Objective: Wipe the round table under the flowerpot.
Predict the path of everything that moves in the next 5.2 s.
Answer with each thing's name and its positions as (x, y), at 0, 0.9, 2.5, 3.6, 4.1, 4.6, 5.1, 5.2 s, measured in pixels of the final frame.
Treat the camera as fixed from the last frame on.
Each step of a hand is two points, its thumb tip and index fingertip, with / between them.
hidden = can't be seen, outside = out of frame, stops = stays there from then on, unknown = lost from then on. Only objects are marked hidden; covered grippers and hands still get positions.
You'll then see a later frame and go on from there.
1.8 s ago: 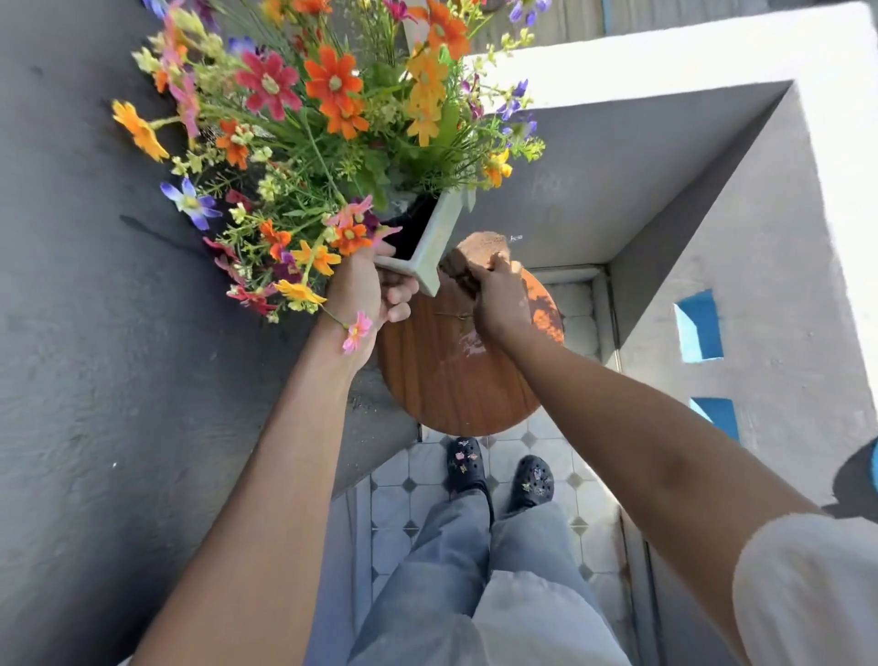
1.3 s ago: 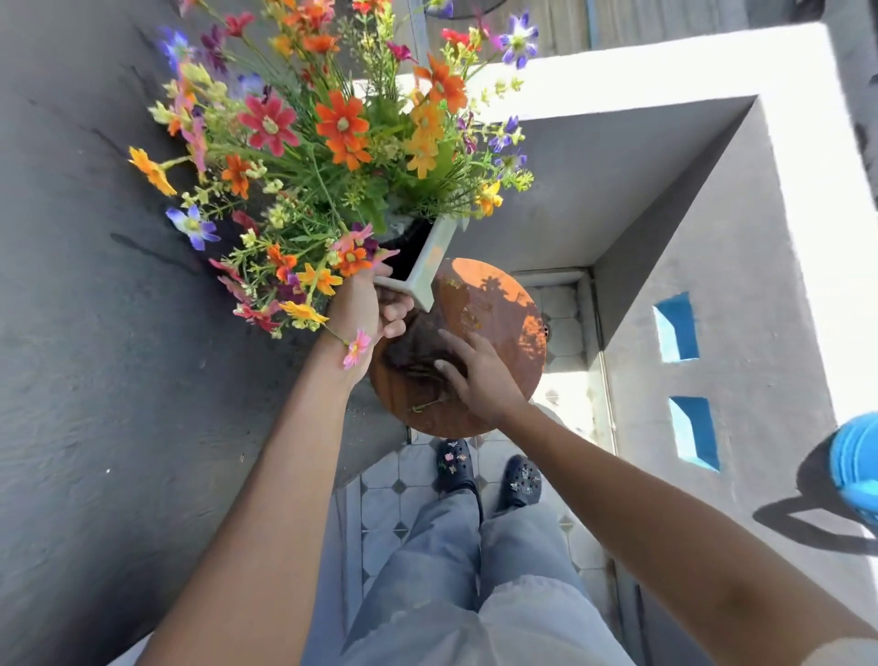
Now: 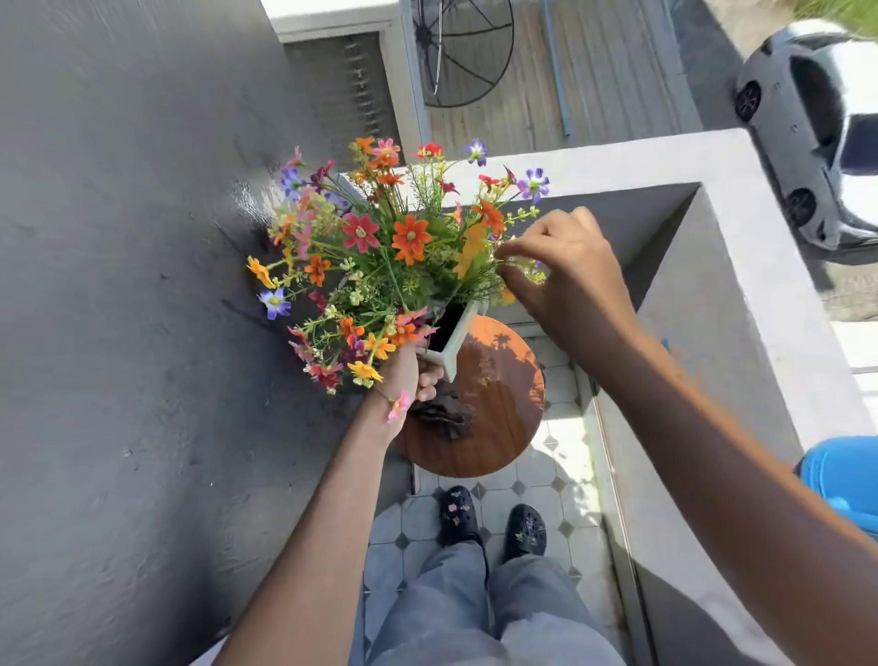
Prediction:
white flowerpot with colorful flowers: (391, 268) (383, 263) (362, 216) hidden hidden (377, 229) (395, 312) (397, 326)
brown cloth: (444, 411) (444, 411) hidden (451, 321) (447, 365) (442, 411) (482, 448) (499, 438)
left hand: (421, 342)/(435, 349) (421, 336)/(438, 348) (405, 288)/(415, 296) unknown
right hand: (501, 272)/(500, 260) (474, 309)/(464, 244) unknown

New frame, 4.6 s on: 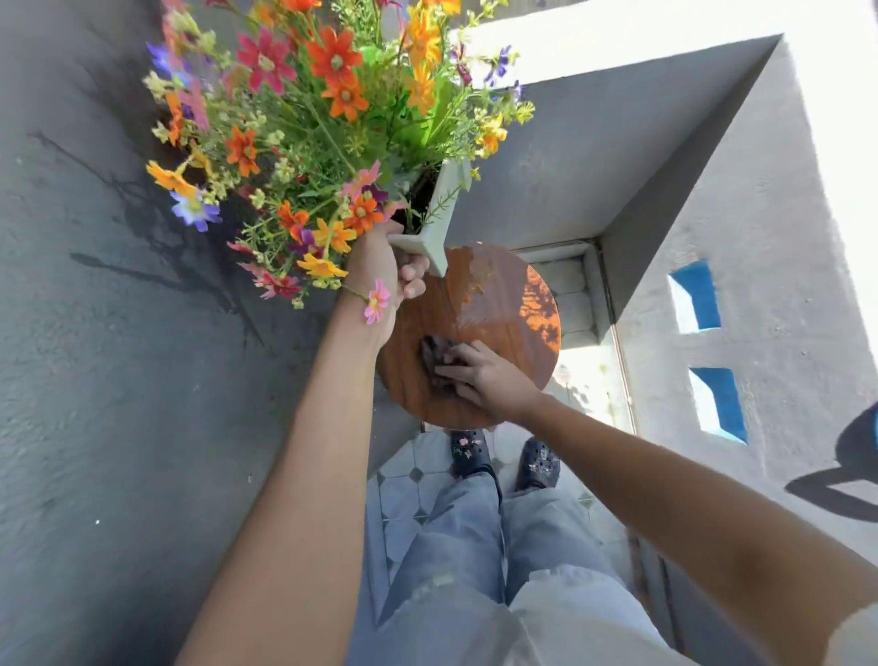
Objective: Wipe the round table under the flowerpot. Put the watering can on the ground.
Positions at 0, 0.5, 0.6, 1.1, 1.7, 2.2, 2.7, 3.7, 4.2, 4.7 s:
white flowerpot with colorful flowers: (340, 137) (379, 247) (383, 264) (437, 324) (453, 335) (445, 335) (445, 335) (445, 335) hidden hidden
brown cloth: (440, 364) (490, 403) (510, 391) (592, 363) (704, 467) outside hidden (867, 492) (645, 386) (612, 359)
blue watering can: outside outside outside outside outside outside outside (670, 343) (573, 356) (566, 363)
left hand: (396, 233)/(412, 243) (433, 318)/(443, 314) (444, 329)/(451, 325) (512, 382)/(518, 362) (593, 420)/(595, 458) outside outside (719, 328)/(716, 362) (585, 351)/(580, 359) (571, 343)/(570, 358)
right hand: (450, 388)/(434, 374) (503, 422)/(488, 412) (520, 406)/(505, 396) (592, 347)/(583, 332) (708, 414)/(689, 393) outside unknown

